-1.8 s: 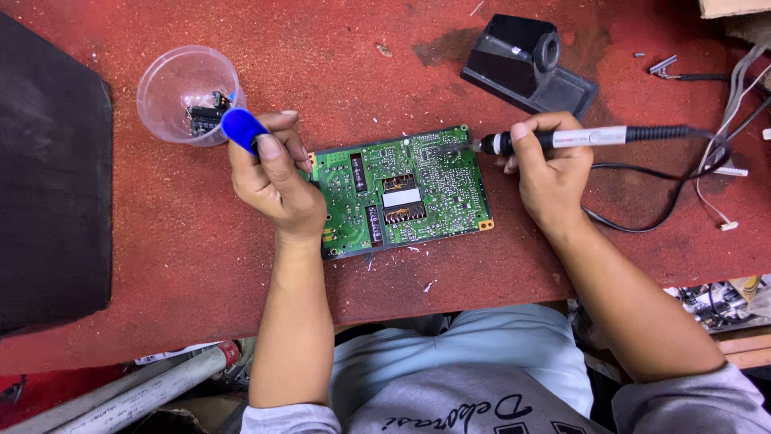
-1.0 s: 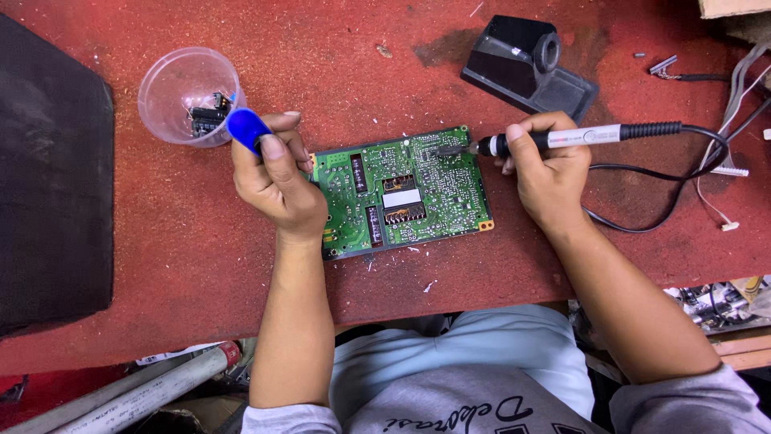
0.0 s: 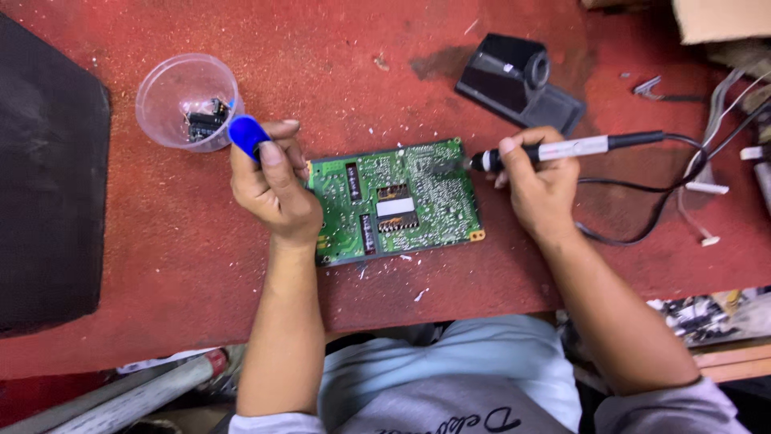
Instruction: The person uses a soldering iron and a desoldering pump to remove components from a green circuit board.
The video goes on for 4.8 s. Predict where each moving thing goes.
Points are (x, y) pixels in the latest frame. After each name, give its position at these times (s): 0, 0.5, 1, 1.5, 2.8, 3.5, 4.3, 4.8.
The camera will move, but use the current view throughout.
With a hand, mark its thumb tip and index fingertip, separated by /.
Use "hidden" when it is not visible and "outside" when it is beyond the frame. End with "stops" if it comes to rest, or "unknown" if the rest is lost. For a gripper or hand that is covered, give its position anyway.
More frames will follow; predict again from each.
blue and silver desoldering pump: (265, 157) (270, 156) (263, 157) (264, 155) (256, 157) (250, 160) (245, 186) (237, 189)
white and black soldering iron: (545, 152) (549, 147) (547, 146) (551, 147) (549, 148) (551, 147) (557, 189) (552, 194)
left hand: (263, 146)/(292, 130) (269, 145)/(298, 132) (265, 145)/(295, 132) (264, 145)/(293, 131) (254, 149)/(285, 132) (238, 153)/(272, 132) (240, 184)/(243, 149) (207, 188)/(222, 152)
right hand: (504, 140)/(507, 143) (514, 135)/(513, 141) (513, 138)/(512, 145) (518, 135)/(519, 143) (515, 137)/(515, 146) (519, 136)/(519, 145) (524, 176)/(523, 184) (517, 180)/(516, 187)

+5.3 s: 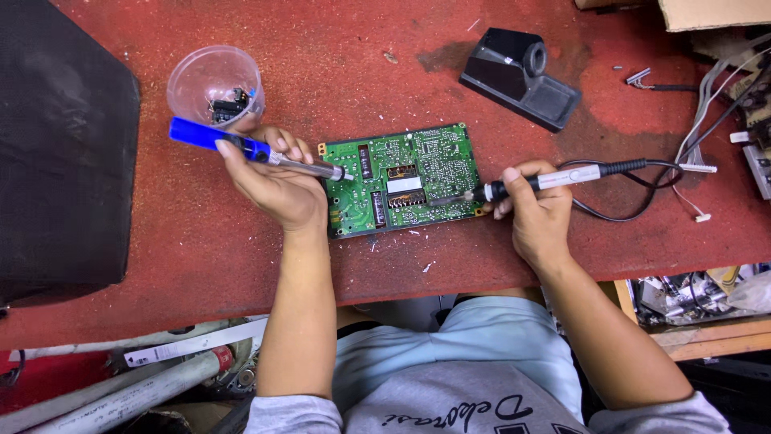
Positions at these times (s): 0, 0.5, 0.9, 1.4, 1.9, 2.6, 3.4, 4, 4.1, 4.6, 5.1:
blue and silver desoldering pump: (261, 153) (261, 151) (260, 152) (259, 154) (328, 176) (377, 173) (381, 172) (344, 173) stops
white and black soldering iron: (540, 182) (543, 184) (546, 186) (548, 186) (549, 185) (562, 184) (561, 187) (552, 189) stops
left hand: (224, 148)/(252, 118) (219, 144)/(251, 118) (217, 144)/(249, 118) (207, 154)/(249, 125) (261, 160)/(335, 165) (362, 165)/(393, 149) (399, 164)/(384, 129) (340, 160)/(324, 128) stops
right hand: (508, 170)/(507, 177) (511, 172)/(513, 181) (515, 174)/(516, 182) (517, 174)/(516, 183) (518, 175)/(518, 182) (535, 170)/(534, 179) (531, 175)/(532, 182) (518, 177)/(519, 184) stops

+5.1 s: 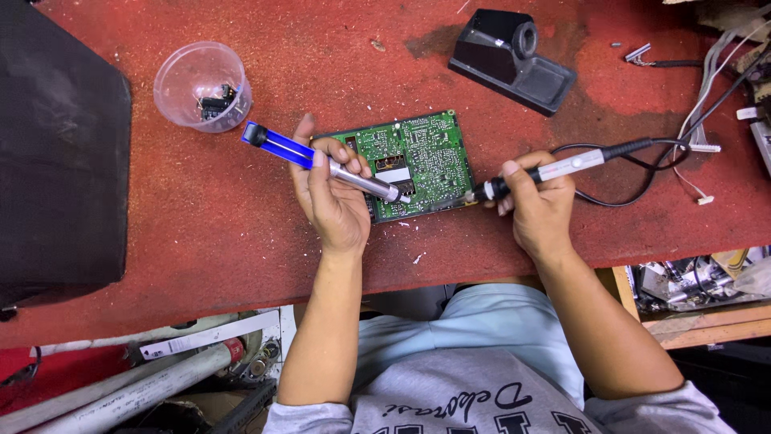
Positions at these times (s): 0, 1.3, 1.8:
blue and silver desoldering pump: (326, 164) (285, 181) (284, 182)
white and black soldering iron: (540, 174) (500, 177) (504, 177)
left hand: (320, 154)/(305, 121) (266, 172)/(251, 143) (267, 171)/(254, 146)
right hand: (506, 163)/(506, 172) (465, 168)/(466, 174) (471, 167)/(471, 175)

